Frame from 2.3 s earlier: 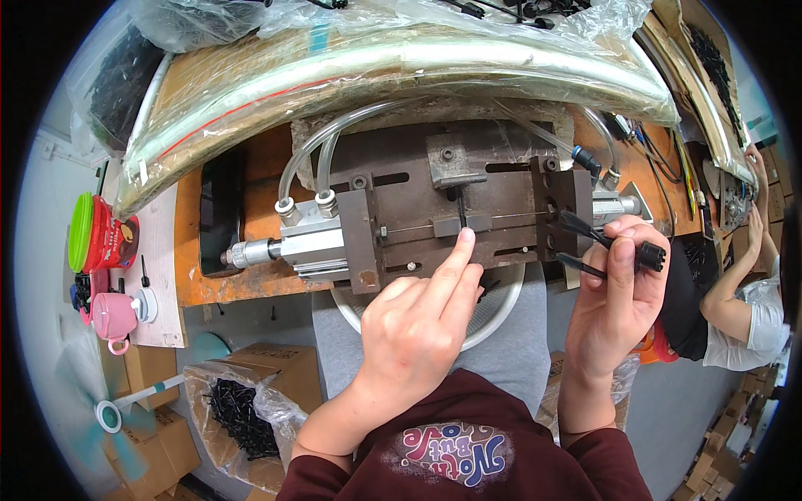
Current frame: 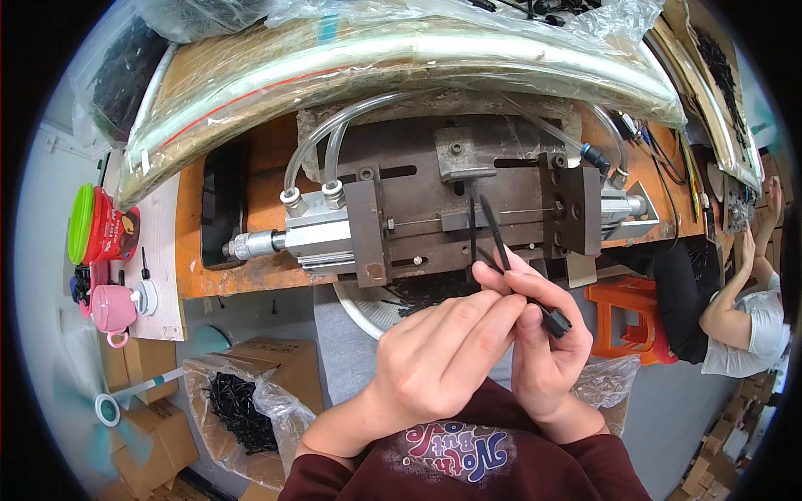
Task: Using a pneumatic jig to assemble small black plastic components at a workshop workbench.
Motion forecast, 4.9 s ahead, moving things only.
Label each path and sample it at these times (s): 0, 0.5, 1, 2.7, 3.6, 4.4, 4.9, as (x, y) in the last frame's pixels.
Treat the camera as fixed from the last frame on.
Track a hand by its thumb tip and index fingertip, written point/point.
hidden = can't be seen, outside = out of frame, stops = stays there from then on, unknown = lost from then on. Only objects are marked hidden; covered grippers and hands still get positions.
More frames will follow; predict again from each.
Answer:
bunch of black plastic stems: (514, 276) (593, 298) (533, 249) hidden hidden hidden hidden
black plastic stem with cap: (474, 238) (471, 203) (468, 203) hidden hidden hidden hidden
black plastic stem with cap: hidden hidden hidden outside (592, 263) (507, 237) (472, 197)
left hand: (506, 328)/(513, 296) (469, 295)/(473, 268) (468, 300)/(473, 275) (471, 382)/(476, 339) (474, 310)/(474, 282) (473, 303)/(476, 278) (451, 378)/(450, 363)
right hand: (523, 312)/(507, 276) (596, 368)/(585, 244) (517, 307)/(529, 286) (464, 14)/(477, 2) (548, 267)/(537, 233) (507, 302)/(514, 276) (489, 287)/(484, 268)

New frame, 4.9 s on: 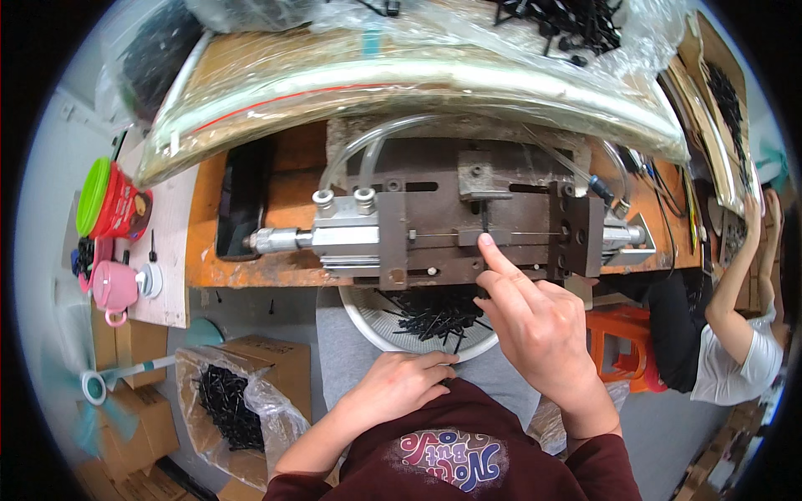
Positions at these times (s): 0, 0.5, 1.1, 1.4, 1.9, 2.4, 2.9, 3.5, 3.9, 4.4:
left hand: (446, 389)/(447, 375) (431, 364)/(418, 325) (400, 323)/(371, 311) (402, 326)/(372, 310) (403, 370)/(384, 343) (416, 375)/(424, 347) (412, 355)/(414, 333) (429, 341)/(426, 329) (451, 349)/(451, 339) (456, 348)/(455, 339)
right hand: (493, 304)/(490, 285) (491, 290)/(495, 260) (463, 307)/(466, 289) (456, 308)/(459, 289) (456, 352)/(449, 340) (442, 360)/(435, 353) (426, 345)/(424, 342) (433, 337)/(437, 330) (433, 334)/(439, 329) (437, 336)/(444, 336)

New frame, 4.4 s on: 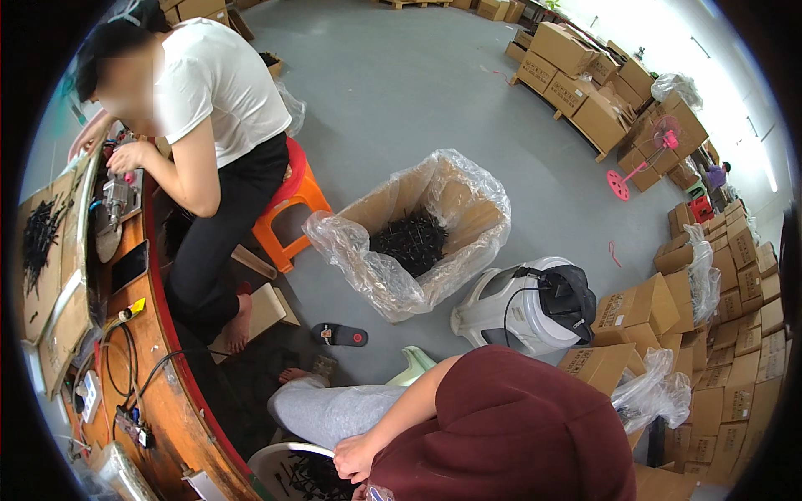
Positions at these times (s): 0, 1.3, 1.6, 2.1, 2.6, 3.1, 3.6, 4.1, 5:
left hand: (362, 443)/(357, 440) (362, 477)/(355, 473) (364, 483)/(356, 478) (378, 481)/(364, 479) outside outside outside outside outside
right hand: (358, 481)/(356, 473) (346, 485)/(346, 481) (345, 484)/(344, 481) (345, 492)/(347, 486) unknown

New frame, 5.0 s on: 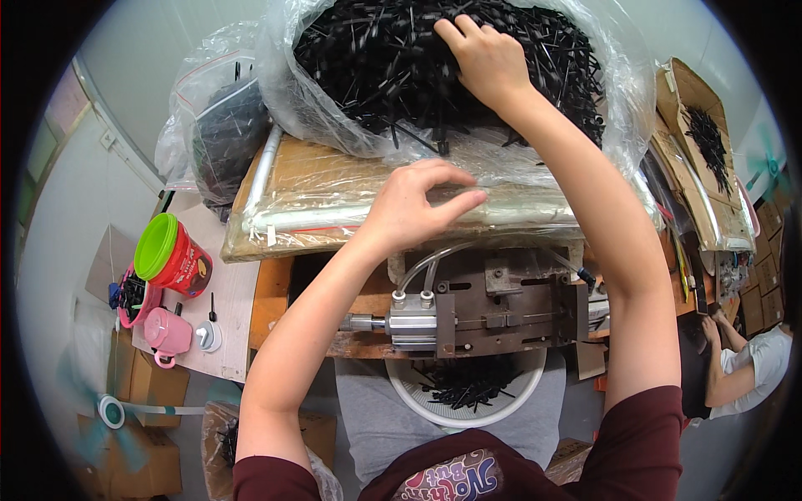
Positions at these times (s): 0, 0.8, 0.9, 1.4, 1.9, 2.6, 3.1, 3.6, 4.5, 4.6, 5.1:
black plastic stem with cap: hidden hidden hidden (542, 178) (578, 209) (567, 309) (532, 329) (500, 306) hidden hidden hidden
black plastic stem with cap: hidden hidden hidden hidden hidden hidden hidden (479, 143) (502, 312) stops
black plastic stem with cap: hidden hidden hidden hidden hidden hidden hidden hidden (523, 155) (522, 158) (544, 275)
left hand: (473, 198)/(465, 183) (458, 184)/(446, 160) (456, 184)/(446, 167) (451, 175)/(441, 164) (493, 369)/(503, 341) (499, 369)/(503, 351) (505, 337)/(511, 310) (475, 146)/(474, 131) (501, 376)/(504, 359) (500, 374)/(504, 357) (506, 366)/(510, 339)
right hand: (464, 55)/(442, 28) (521, 169)/(504, 133) (537, 170)/(525, 137) (538, 182)/(544, 169) (588, 196)/(584, 184) (549, 351)/(566, 316) (529, 368)/(535, 351) (512, 366)/(507, 357) (523, 158)/(518, 148) (524, 164)/(520, 152) (541, 317)/(549, 295)

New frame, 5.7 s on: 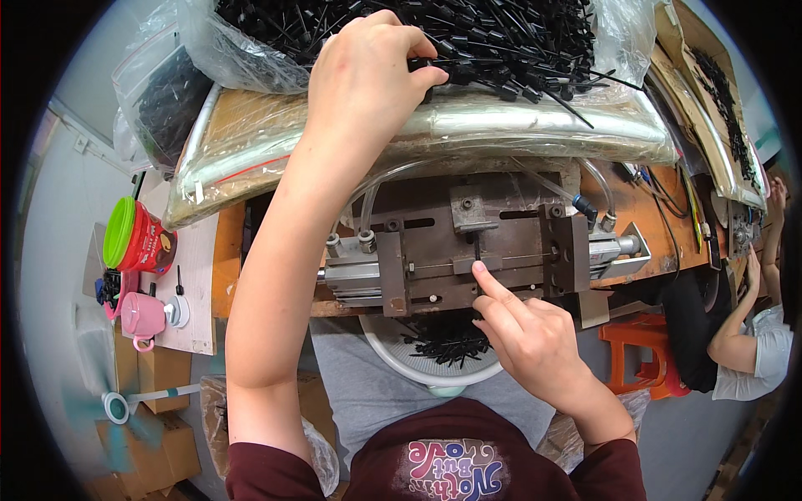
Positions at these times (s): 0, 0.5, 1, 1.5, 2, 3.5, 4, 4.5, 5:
black plastic stem with cap: (421, 64) (464, 220) (479, 246) (479, 247) hidden hidden hidden hidden hidden
bunch of black plastic stems: hidden hidden (476, 74) (602, 56) (559, 258) (595, 257) (516, 282) (477, 247) hidden
left hand: (432, 73)/(418, 53) (458, 289)/(461, 250) (482, 326)/(481, 308) (492, 329)/(492, 296) (490, 351)/(501, 308) (477, 329)/(481, 308) (459, 271)/(462, 232) (454, 58)/(426, 49) (459, 85)/(455, 59)
right hand: (488, 323)/(487, 311) (505, 228)/(512, 200) (481, 76)/(465, 47) (585, 54)/(587, 44) (543, 263)/(553, 238) (555, 299)/(567, 267) (515, 334)/(521, 314) (488, 327)/(487, 306) (517, 207)/(526, 167)

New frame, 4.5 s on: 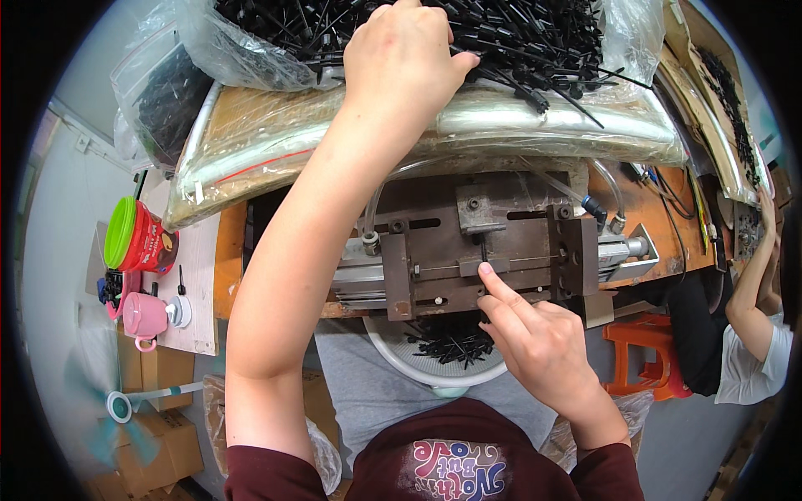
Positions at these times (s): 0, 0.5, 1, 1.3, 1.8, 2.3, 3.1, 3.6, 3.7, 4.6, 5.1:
black plastic stem with cap: hidden (462, 75) (483, 236) (486, 253) (484, 259) hidden hidden hidden hidden hidden hidden
black plastic stem with cap: hidden hidden (492, 117) (524, 180) (533, 275) (485, 249) hidden hidden hidden hidden hidden
black plastic stem with cap: hidden hidden hidden hidden hidden (422, 91) (489, 256) (484, 248) (486, 251) (486, 272) hidden
black plastic stem with cap: hidden hidden hidden hidden hidden hidden (514, 88) (528, 181) (533, 226) (492, 325) (499, 332)
left hand: (462, 55)/(433, 46) (467, 83)/(464, 56) (473, 324)/(493, 292) (484, 329)/(490, 307) (484, 339)/(496, 300) (427, 101)/(429, 72) (483, 337)/(490, 314) (485, 327)/(489, 306) (485, 328)/(489, 308) (463, 385)/(484, 368) (476, 399)/(489, 376)
right hand: (494, 329)/(493, 309) (526, 210)/(536, 169) (512, 149)/(501, 116) (538, 238)/(537, 186) (530, 328)/(534, 304) (499, 329)/(495, 312) (518, 106)/(522, 81) (538, 239)/(547, 200) (535, 286)/(543, 256) (491, 342)/(490, 324) (498, 344)/(480, 336)

